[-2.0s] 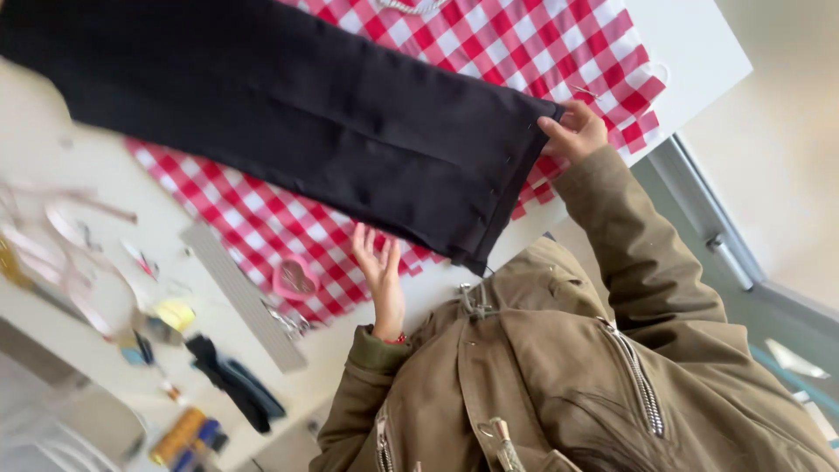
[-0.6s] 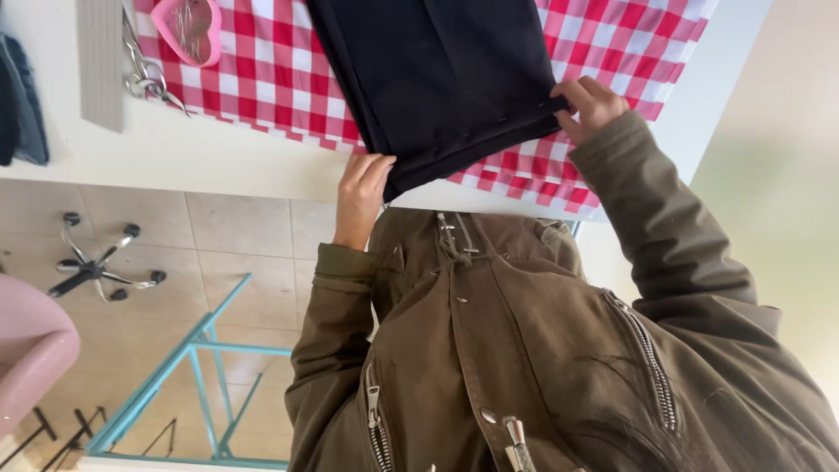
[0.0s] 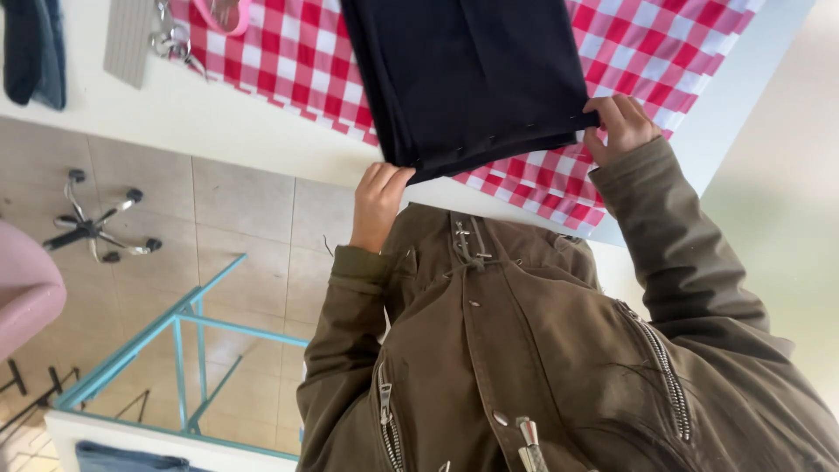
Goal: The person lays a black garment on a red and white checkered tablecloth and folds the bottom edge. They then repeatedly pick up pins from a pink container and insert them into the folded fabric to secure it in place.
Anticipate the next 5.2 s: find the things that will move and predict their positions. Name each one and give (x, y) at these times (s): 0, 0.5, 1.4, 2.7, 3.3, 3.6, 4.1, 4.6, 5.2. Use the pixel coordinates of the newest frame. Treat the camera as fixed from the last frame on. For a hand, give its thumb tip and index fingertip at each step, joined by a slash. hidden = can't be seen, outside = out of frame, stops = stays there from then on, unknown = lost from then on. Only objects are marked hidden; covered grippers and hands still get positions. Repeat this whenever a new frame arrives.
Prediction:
black garment: (465, 72) (465, 63) (457, 54) (462, 61) (465, 68) (463, 64) (465, 70) (451, 69) (449, 72)
left hand: (402, 180)/(409, 169) (393, 157)/(384, 142) (398, 159)/(394, 156) (410, 158)/(405, 168) (410, 153)/(404, 165) (410, 154)/(405, 165) (359, 54)/(378, 55) (419, 172)/(414, 154) (405, 169)/(402, 163)
right hand: (595, 126)/(593, 111) (438, 167)/(423, 139) (436, 147)/(432, 138) (583, 129)/(584, 116) (581, 127)/(585, 109) (579, 125)/(584, 105) (618, 21)/(613, 2) (564, 140)/(565, 131) (515, 160)/(517, 139)

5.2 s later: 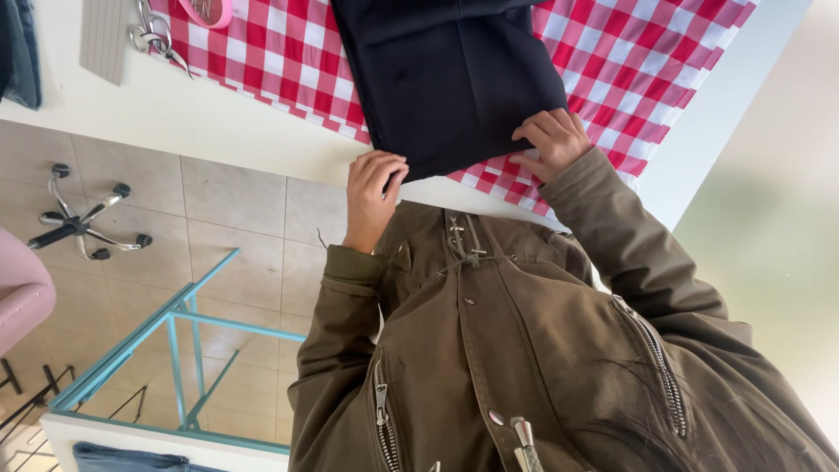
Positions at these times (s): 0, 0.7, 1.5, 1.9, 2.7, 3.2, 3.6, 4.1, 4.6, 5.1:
black garment: (452, 72) (474, 72) (465, 67) (456, 53) outside (523, 61) (516, 55) (507, 62) stops
left hand: (407, 170)/(404, 164) (425, 151)/(416, 136) (410, 145)/(384, 119) (405, 130)/(385, 118) outside (353, 79)/(354, 70) (450, 147)/(460, 122) (479, 158)/(490, 150) (480, 152)/(491, 141) (480, 148)/(489, 128)
right hand: (517, 160)/(520, 140) (519, 114)/(513, 98) (494, 72)/(515, 30) (464, 73)/(478, 51) outside (742, 58)/(751, 51) (614, 122)/(619, 103) (511, 153)/(515, 143) (508, 151)/(509, 141) (503, 145)/(504, 137)

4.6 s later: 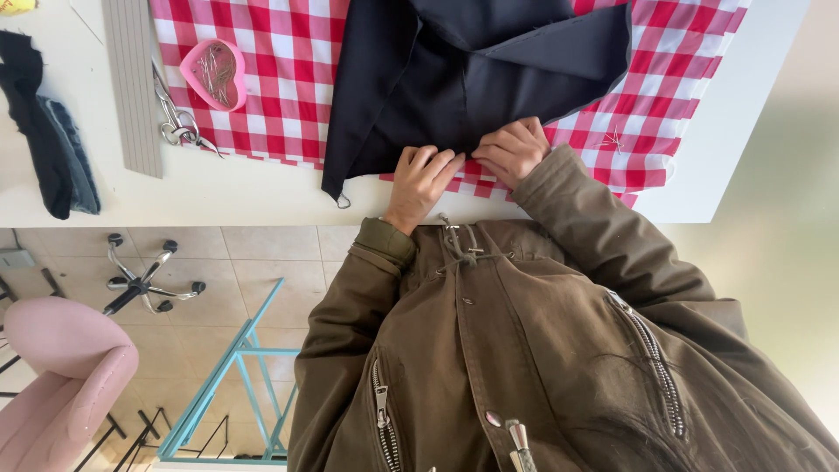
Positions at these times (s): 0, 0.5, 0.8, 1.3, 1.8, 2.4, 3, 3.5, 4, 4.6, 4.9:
black garment: (459, 76) (457, 77) (453, 74) (454, 71) (449, 76) (452, 80) (453, 81) (453, 79) (449, 72) (436, 42) (480, 36)
pink heart-shaped pin container: (214, 73) (214, 73) (214, 73) (214, 73) (214, 73) (214, 73) (214, 73) (214, 73) (214, 73) (214, 73) (237, 96)
left hand: (452, 167)/(459, 155) (449, 165)/(451, 146) (436, 151)/(437, 137) (453, 172)/(454, 156) (458, 166)/(452, 160) (462, 174)/(455, 168) (464, 165)/(463, 154) (461, 159)/(464, 154) (453, 155)/(457, 150) (452, 157)/(450, 173) (456, 163)/(452, 162)
right hand: (480, 159)/(478, 151) (473, 156)/(471, 149) (468, 140)/(469, 133) (469, 134)/(467, 124) (468, 147)/(466, 138) (471, 170)/(468, 161) (473, 154)/(472, 147) (472, 150)/(474, 139) (464, 149)/(465, 140) (407, 116)/(401, 102) (264, 101)/(243, 98)

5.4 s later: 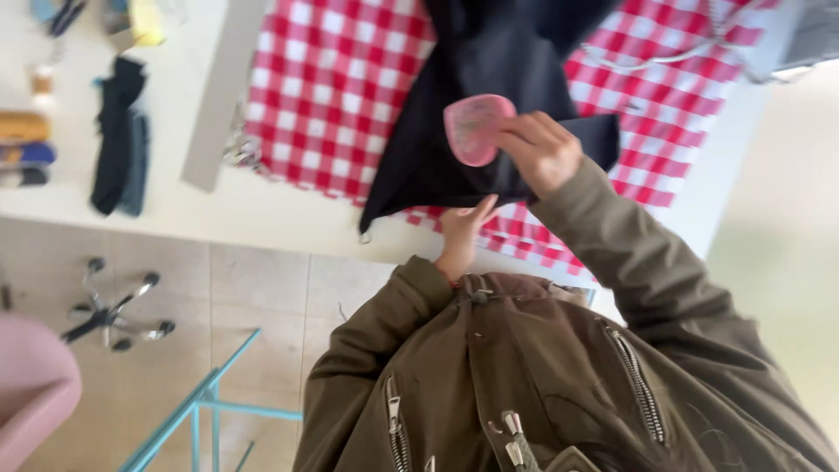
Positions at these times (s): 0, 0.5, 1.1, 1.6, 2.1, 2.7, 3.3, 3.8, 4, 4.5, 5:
black garment: (498, 85) (487, 92) (485, 101) (485, 102) (477, 115) (476, 123) (479, 129) (488, 125) (490, 127) stops
pink heart-shaped pin container: (477, 128) (684, 132) (684, 131) (697, 120) stops
left hand: (490, 198)/(485, 216) (474, 185)/(477, 181) (478, 185)/(479, 181) (478, 182)/(479, 178) (477, 180)/(480, 179) (479, 182)/(482, 183) (480, 183)/(484, 183) (483, 187)/(488, 184) (486, 187)/(489, 183) (481, 183)/(487, 184) (401, 193)/(397, 203)
right hand: (509, 150)/(496, 138) (675, 153)/(673, 148) (667, 135)/(677, 135) (646, 171)/(651, 168) (565, 208)/(571, 201) (570, 216)/(567, 207) (579, 221)/(582, 217) (501, 181)/(502, 175) stops

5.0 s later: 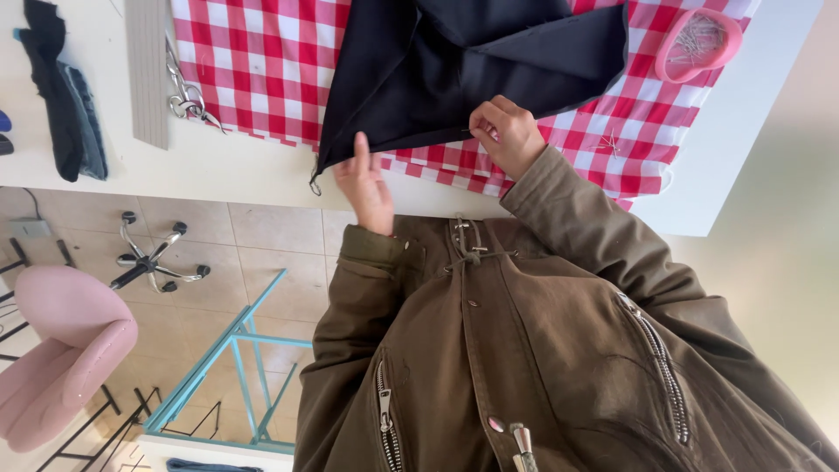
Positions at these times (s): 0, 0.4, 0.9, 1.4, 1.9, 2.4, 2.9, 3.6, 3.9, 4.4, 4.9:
black garment: (456, 68) (452, 66) (469, 64) (476, 65) (471, 68) (430, 80) (425, 85) (416, 94) stops
silver sewing pin: (472, 131) (464, 134) (468, 142) hidden hidden hidden hidden (459, 135) stops
left hand: (359, 152)/(355, 165) (383, 159)/(378, 141) (384, 149)/(391, 142) (337, 163)/(350, 148) (357, 71)/(350, 63) (313, 95)/(287, 85) (384, 185)/(366, 168) (350, 165)/(341, 165) (461, 193)/(459, 161) (463, 194)/(450, 147) (452, 190)/(447, 151)
right hand: (475, 132)/(475, 126) (475, 133)/(474, 127) (477, 141)/(477, 137) (482, 148)/(484, 145) (482, 145)/(484, 146) (485, 140)/(490, 143) (484, 140)/(486, 140) (466, 131)/(468, 126) (462, 135)/(463, 127) stops

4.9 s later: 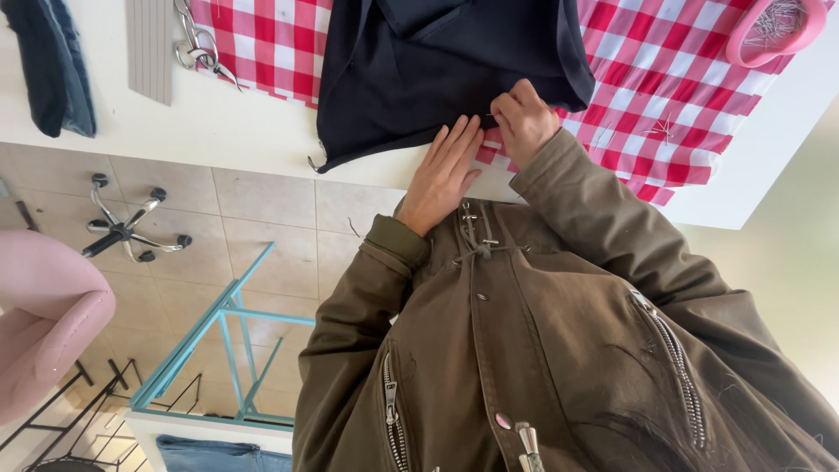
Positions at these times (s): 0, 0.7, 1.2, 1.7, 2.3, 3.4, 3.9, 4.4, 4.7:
black garment: (448, 66) (452, 56) (451, 50) (448, 54) (452, 53) (454, 44) (449, 47) (436, 72) (421, 71)
left hand: (479, 172)/(480, 129) (431, 148)/(430, 128) (463, 125)/(471, 132) (460, 125)/(466, 137) (465, 126)/(462, 145) (464, 127)/(462, 118) (358, 145)/(356, 134) (319, 179)/(294, 167) (339, 163)/(329, 151)
right hand: (497, 112)/(495, 111) (500, 112)/(495, 110) (499, 116)/(493, 110) (492, 115)/(491, 114) (493, 119)/(491, 115) (499, 119)/(499, 108) (624, 140)/(625, 139) (604, 150)/(603, 146) (591, 153)/(595, 150)

